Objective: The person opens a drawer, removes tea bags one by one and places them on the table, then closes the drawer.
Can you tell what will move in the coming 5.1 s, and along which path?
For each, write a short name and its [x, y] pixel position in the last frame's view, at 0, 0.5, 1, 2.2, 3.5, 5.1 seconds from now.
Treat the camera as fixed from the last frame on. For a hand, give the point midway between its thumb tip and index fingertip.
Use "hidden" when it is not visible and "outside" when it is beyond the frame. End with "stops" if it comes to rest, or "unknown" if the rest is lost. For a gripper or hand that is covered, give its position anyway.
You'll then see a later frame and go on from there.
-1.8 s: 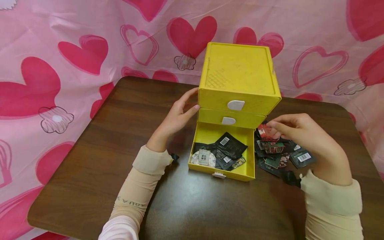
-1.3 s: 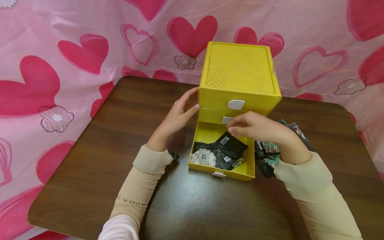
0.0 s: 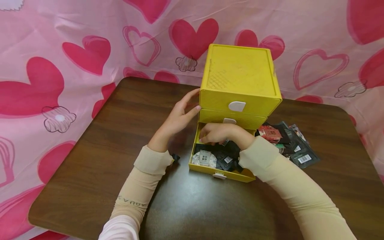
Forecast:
white patterned tea bag: [205, 157] [206, 156] [205, 157] [211, 150] [252, 141] [284, 138]
right hand: [199, 142] [202, 146] [199, 148] [209, 140] [260, 131] [295, 132]

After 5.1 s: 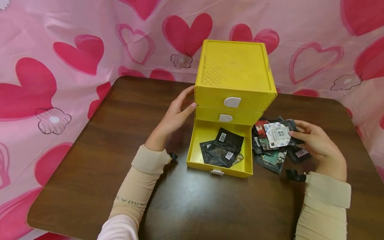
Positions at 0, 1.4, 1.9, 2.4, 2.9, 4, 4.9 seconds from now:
white patterned tea bag: [280, 133] hidden [268, 128] stops
black tea bag with barcode: [229, 141] [229, 141] [229, 141] [227, 144] [227, 145] [225, 150] [223, 143]
right hand: [291, 127] [255, 125] [222, 132] [216, 135] [219, 139] [219, 145] [222, 137]

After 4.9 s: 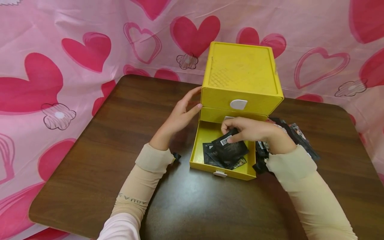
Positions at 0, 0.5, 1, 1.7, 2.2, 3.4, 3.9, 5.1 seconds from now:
black tea bag with barcode: [230, 145] [238, 141] [261, 140] [295, 133] [297, 136] [290, 140] stops
right hand: [227, 139] [238, 132] [262, 131] [299, 126] [304, 129] [298, 124] [266, 121] [215, 140]

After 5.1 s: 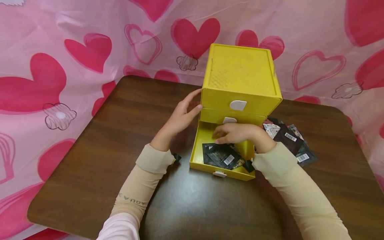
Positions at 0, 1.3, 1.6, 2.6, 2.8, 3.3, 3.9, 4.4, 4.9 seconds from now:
black tea bag with barcode: [224, 155] [227, 157] [229, 157] [230, 156] [232, 156] [238, 151] [257, 143] [279, 139] [286, 137]
right hand: [215, 140] [223, 148] [225, 149] [228, 144] [231, 143] [241, 135] [264, 127] [290, 127] [297, 129]

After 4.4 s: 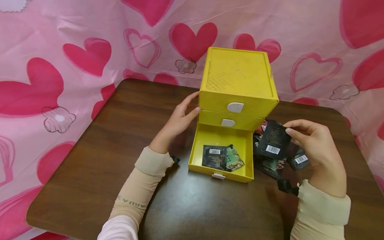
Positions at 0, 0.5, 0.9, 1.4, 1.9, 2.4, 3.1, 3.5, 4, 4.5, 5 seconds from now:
black tea bag with barcode: [274, 140] [281, 138] [281, 142] stops
right hand: [287, 128] [295, 131] [291, 135] [299, 129] [279, 122] [233, 132] [209, 142] [206, 144] [207, 147] [208, 149] [209, 151]

